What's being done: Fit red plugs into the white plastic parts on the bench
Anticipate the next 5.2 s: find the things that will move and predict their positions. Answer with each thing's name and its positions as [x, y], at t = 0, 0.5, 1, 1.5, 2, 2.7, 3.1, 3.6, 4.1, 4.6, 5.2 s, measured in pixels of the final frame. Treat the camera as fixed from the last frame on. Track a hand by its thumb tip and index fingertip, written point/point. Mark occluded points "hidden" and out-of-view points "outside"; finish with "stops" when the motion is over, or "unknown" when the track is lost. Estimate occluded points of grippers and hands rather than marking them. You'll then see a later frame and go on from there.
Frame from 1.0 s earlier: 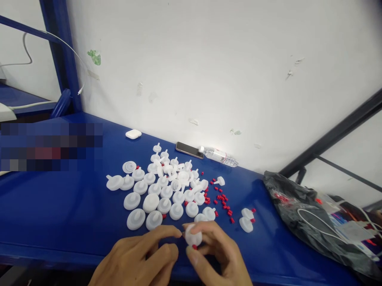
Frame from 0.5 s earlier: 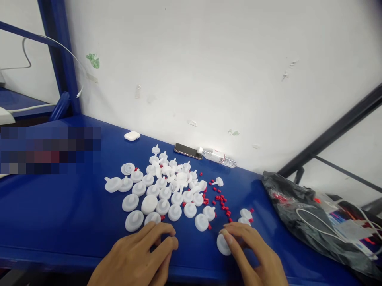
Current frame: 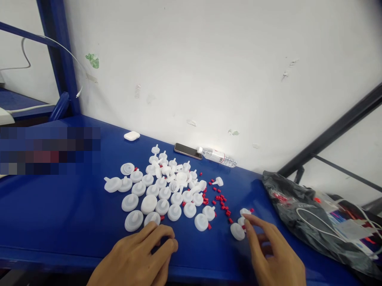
white plastic nozzle cap: [202, 222] hidden hidden hidden hidden [185, 231] [177, 244] [178, 244] [178, 244] [178, 245] [179, 248]
left hand: [161, 247]/[175, 250] [163, 246]/[178, 251] [163, 245]/[177, 252] [163, 247]/[177, 255] [166, 247]/[179, 252] [169, 248]/[182, 223] [170, 245]/[181, 233] [170, 245]/[184, 234] [172, 244]/[183, 233] [171, 246]/[183, 234] [174, 247]/[186, 235]
right hand: [243, 224]/[243, 218] [191, 226]/[186, 213] [190, 220]/[185, 209] [194, 220]/[183, 204] [200, 217]/[199, 201] [193, 242]/[189, 246] [210, 232]/[203, 233] [227, 213]/[221, 209] [227, 211]/[223, 211] [228, 211]/[222, 210] [229, 214]/[221, 210]

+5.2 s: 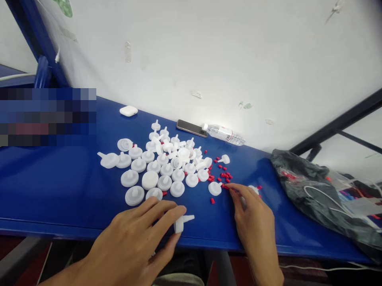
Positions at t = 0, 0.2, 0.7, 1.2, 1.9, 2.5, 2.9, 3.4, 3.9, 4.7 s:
small red plug: hidden hidden hidden hidden hidden hidden hidden hidden [225, 198] [201, 214]
left hand: [175, 222]/[188, 211] [178, 224]/[187, 211] [178, 226]/[187, 211] [179, 228]/[187, 212] [179, 229]/[187, 213] [181, 228]/[188, 213] [179, 229]/[187, 213] [178, 230]/[188, 214] [179, 230]/[187, 213] [181, 228]/[186, 213]
right hand: [234, 190]/[225, 186] [234, 190]/[225, 187] [233, 191]/[225, 190] [231, 192]/[225, 190] [230, 191]/[225, 189] [229, 192]/[226, 191] [230, 193]/[227, 193] [231, 194]/[229, 194] [228, 202]/[226, 201] [206, 218]/[201, 219]

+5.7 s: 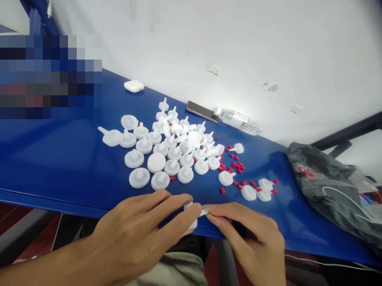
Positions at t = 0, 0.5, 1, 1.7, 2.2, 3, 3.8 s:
white plastic nozzle cap: [193, 216] [193, 212] [192, 220] [191, 234] [191, 241] [190, 241] [196, 227]
small red plug: [208, 211] [205, 220] [201, 237] [194, 246] [193, 257] [190, 256] [195, 234]
left hand: [183, 220]/[198, 209] [171, 218]/[200, 212] [178, 233]/[198, 206] [159, 245]/[197, 216] [156, 240]/[194, 219] [157, 240]/[193, 218] [185, 232]/[197, 216]
right hand: [210, 213]/[204, 219] [207, 221]/[202, 228] [188, 247]/[181, 240] [187, 254]/[182, 200] [185, 263]/[193, 207] [183, 255]/[186, 213] [181, 243]/[184, 199]

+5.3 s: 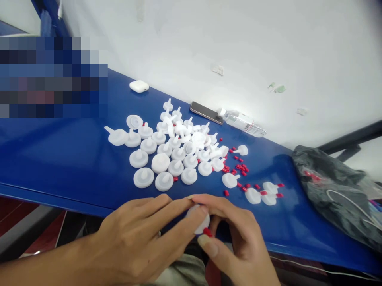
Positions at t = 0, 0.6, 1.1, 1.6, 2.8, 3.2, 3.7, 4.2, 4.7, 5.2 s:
white plastic nozzle cap: [199, 219] [218, 230] [247, 204] [251, 198] [252, 191] stops
white plastic nozzle cap: [164, 181] [164, 181] [164, 181] [164, 181] hidden [179, 201] [179, 197] [189, 208] [185, 204] [185, 202]
small red plug: [208, 232] hidden hidden [255, 190] [262, 187] stops
small red plug: hidden hidden hidden hidden [241, 186] [241, 187] [262, 188] [209, 201] [210, 203] [207, 213]
left hand: [187, 231]/[203, 214] [184, 210]/[195, 184] [191, 213]/[197, 185] [192, 212]/[201, 186] unknown
right hand: [192, 240]/[193, 201] [212, 206]/[202, 229] [239, 191]/[231, 190] [252, 190]/[245, 187] [246, 191]/[241, 184] [245, 190]/[237, 191] [267, 192]/[266, 192] [202, 201]/[199, 199] [198, 200]/[195, 201] [196, 213]/[199, 213]

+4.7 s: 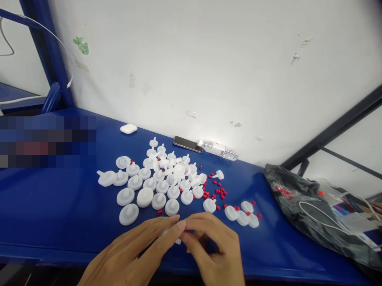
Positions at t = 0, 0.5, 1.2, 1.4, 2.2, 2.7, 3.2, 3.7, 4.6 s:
small red plug: [189, 231] [186, 241] [185, 242] hidden hidden hidden hidden hidden hidden
left hand: [155, 251]/[177, 227] [157, 254]/[178, 228] [161, 265]/[179, 231] [153, 258]/[179, 234] [151, 253]/[182, 234] [151, 248]/[182, 231] [153, 254]/[182, 233] [149, 255]/[184, 233] [153, 266]/[185, 232]
right hand: [179, 230]/[176, 231] [178, 243]/[178, 241] [176, 246]/[175, 244] [176, 245]/[177, 245] [181, 243]/[177, 242] [183, 239]/[180, 245] [184, 239]/[179, 242] stops

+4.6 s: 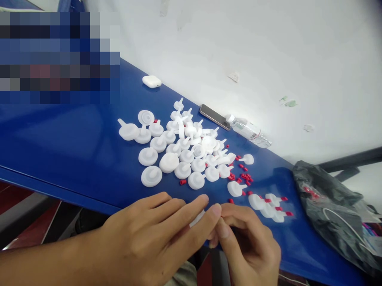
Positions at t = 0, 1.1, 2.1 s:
white plastic nozzle cap: [198, 218] [194, 210] [184, 209]
left hand: [180, 240]/[220, 213] [185, 207]/[208, 196] [180, 208]/[203, 185]
right hand: [215, 216]/[209, 220] [211, 210]/[204, 208] [194, 204]/[186, 217]

